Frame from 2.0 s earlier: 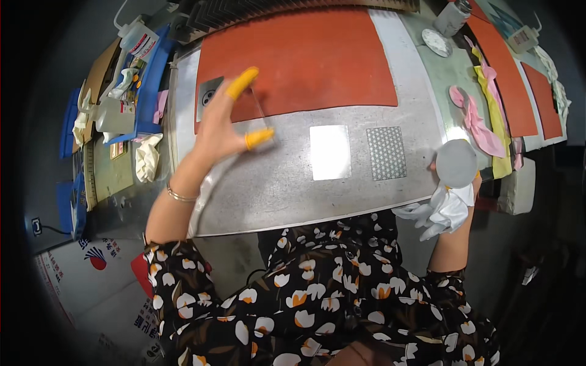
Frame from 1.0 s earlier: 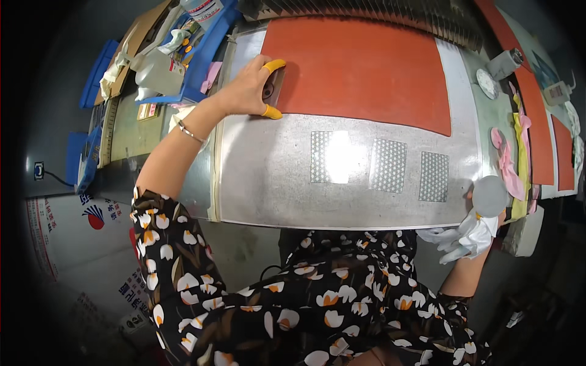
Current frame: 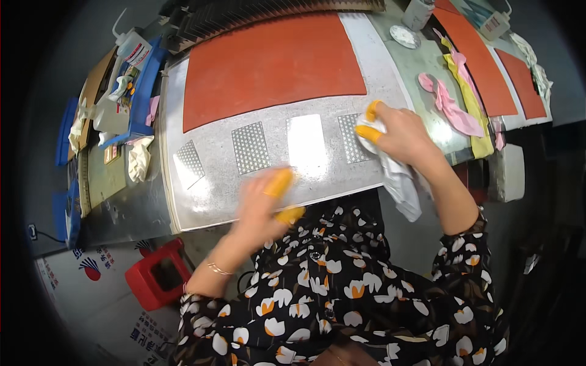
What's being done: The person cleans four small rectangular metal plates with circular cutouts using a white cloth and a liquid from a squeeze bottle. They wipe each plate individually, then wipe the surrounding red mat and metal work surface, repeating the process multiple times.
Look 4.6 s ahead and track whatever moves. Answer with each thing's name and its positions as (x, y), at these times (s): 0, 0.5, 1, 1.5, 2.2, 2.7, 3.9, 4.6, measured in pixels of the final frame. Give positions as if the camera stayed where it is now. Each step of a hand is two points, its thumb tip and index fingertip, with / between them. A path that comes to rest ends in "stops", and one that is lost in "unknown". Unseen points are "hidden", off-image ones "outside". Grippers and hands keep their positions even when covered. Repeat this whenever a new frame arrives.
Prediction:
white cloth with round gray pad: (392, 167) (379, 168) (377, 190) (360, 196) (334, 202) (288, 172) (253, 188) (294, 232)
left hand: (284, 204)/(281, 170) (348, 214)/(350, 181) (318, 206)/(319, 176) (303, 202)/(299, 173) (274, 204)/(266, 176) (263, 206)/(251, 181) (227, 223)/(216, 204) (267, 171)/(242, 126)
right hand: (365, 131)/(376, 118) (347, 128)/(362, 121) (354, 164)/(371, 158) (329, 166)/(344, 153) (301, 171)/(316, 163) (248, 132)/(260, 122) (207, 156)/(215, 144) (286, 237)/(286, 222)

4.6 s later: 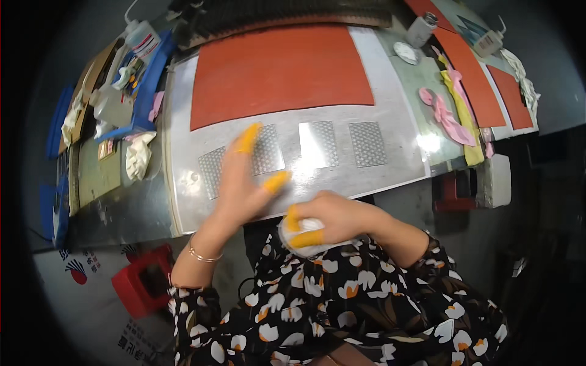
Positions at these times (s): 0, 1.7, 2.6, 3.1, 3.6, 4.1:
white cloth with round gray pad: (306, 236) (414, 189) (417, 188) (419, 188) (417, 187) (413, 192)
left hand: (281, 175)/(258, 128) (274, 181)/(264, 123) (221, 204)/(203, 145) (216, 193)/(196, 146) (232, 123)/(232, 95) (245, 97)/(243, 78)
right hand: (299, 240)/(298, 226) (427, 151)/(421, 148) (428, 154)/(423, 152) (425, 157)/(421, 155) (426, 152)/(420, 151) (427, 147)/(421, 144)

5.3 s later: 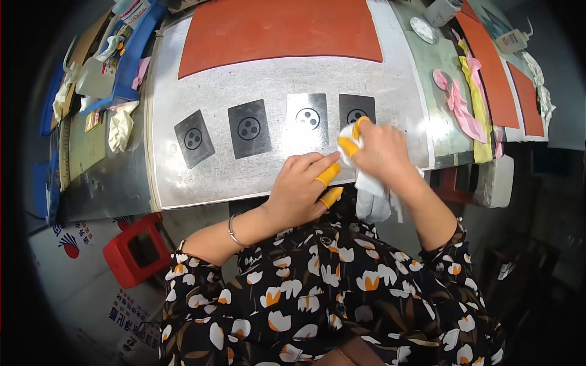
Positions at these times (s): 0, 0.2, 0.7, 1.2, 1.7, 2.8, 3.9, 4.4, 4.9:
white cloth with round gray pad: (369, 183) (366, 198) (336, 152) (330, 197) (293, 171) (249, 194) (143, 25) (126, 30) (456, 159)
left hand: (333, 191)/(338, 168) (302, 180)/(304, 159) (299, 187)/(295, 160) (249, 190)/(243, 169) (256, 192)/(250, 172) (193, 191)/(182, 177) (120, 68)/(100, 74) (115, 72)/(101, 74) (93, 96)/(74, 104)
right hand: (343, 142)/(360, 136) (346, 168)/(360, 162) (298, 97)/(313, 88) (301, 174)/(316, 162) (247, 125)/(266, 117) (209, 168)/(220, 155) (109, 25)/(107, 29) (110, 22)/(113, 25) (471, 121)/(451, 120)

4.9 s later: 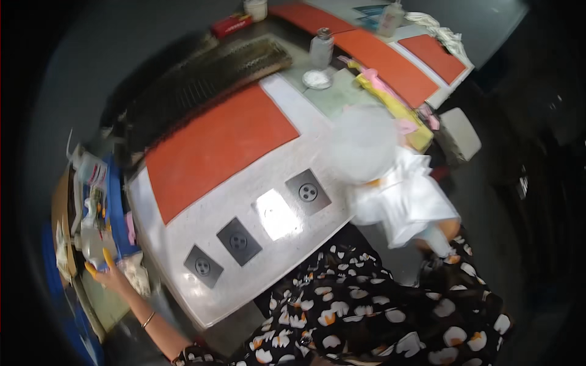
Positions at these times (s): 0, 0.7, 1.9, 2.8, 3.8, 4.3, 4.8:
rectangular metal plate with circular cutouts: (203, 266) (209, 263) (213, 243) (219, 257) (263, 42) hidden hidden
white cloth with round gray pad: (389, 178) (423, 168) (255, 270) (362, 229) (389, 192) (391, 196) (390, 191)
left hand: (102, 251)/(86, 259) (224, 282)/(181, 251) (234, 295)/(220, 286) (232, 275)/(199, 238) (264, 49)/(260, 34) (263, 34)/(251, 14) (256, 265)/(225, 222)
right hand: (382, 146)/(371, 153) (418, 136)/(422, 134) (214, 260)/(220, 247) (351, 201)/(357, 196) (385, 180)/(387, 178) (393, 165)/(388, 164) (389, 154)/(387, 155)

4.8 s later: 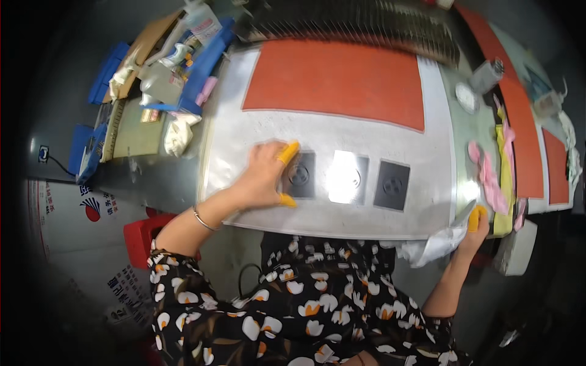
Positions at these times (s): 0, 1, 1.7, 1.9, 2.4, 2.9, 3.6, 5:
rectangular metal plate with circular cutouts: (348, 178) (348, 178) (348, 178) (348, 178) (348, 178) (348, 178) (351, 177) (250, 16)
rectangular metal plate with circular cutouts: (299, 175) (259, 20) hidden hidden hidden hidden hidden hidden
left hand: (291, 202)/(296, 146) (251, 37)/(260, 14) (282, 53)/(280, 26) (322, 206)/(336, 146) (333, 208)/(342, 146) (332, 209)/(342, 145) (338, 206)/(343, 145) (245, 30)/outside

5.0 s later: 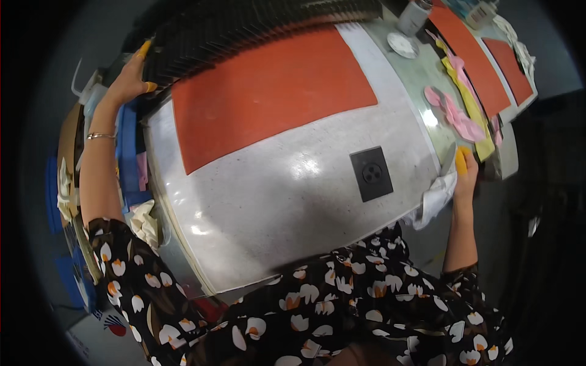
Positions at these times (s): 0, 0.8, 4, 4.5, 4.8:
rectangular metal plate with circular cutouts: (372, 174) (372, 174) (146, 74) (174, 53) hidden
white cloth with round gray pad: (439, 190) (436, 196) (455, 180) (456, 180) (451, 184)
left hand: (151, 83)/(150, 42) (341, 214)/(326, 157) (158, 91)/(139, 50) (173, 74)/(175, 38) (173, 78)/(174, 43)
right hand: (456, 154)/(452, 151) (450, 160)/(447, 156) (454, 140)/(450, 137) stops

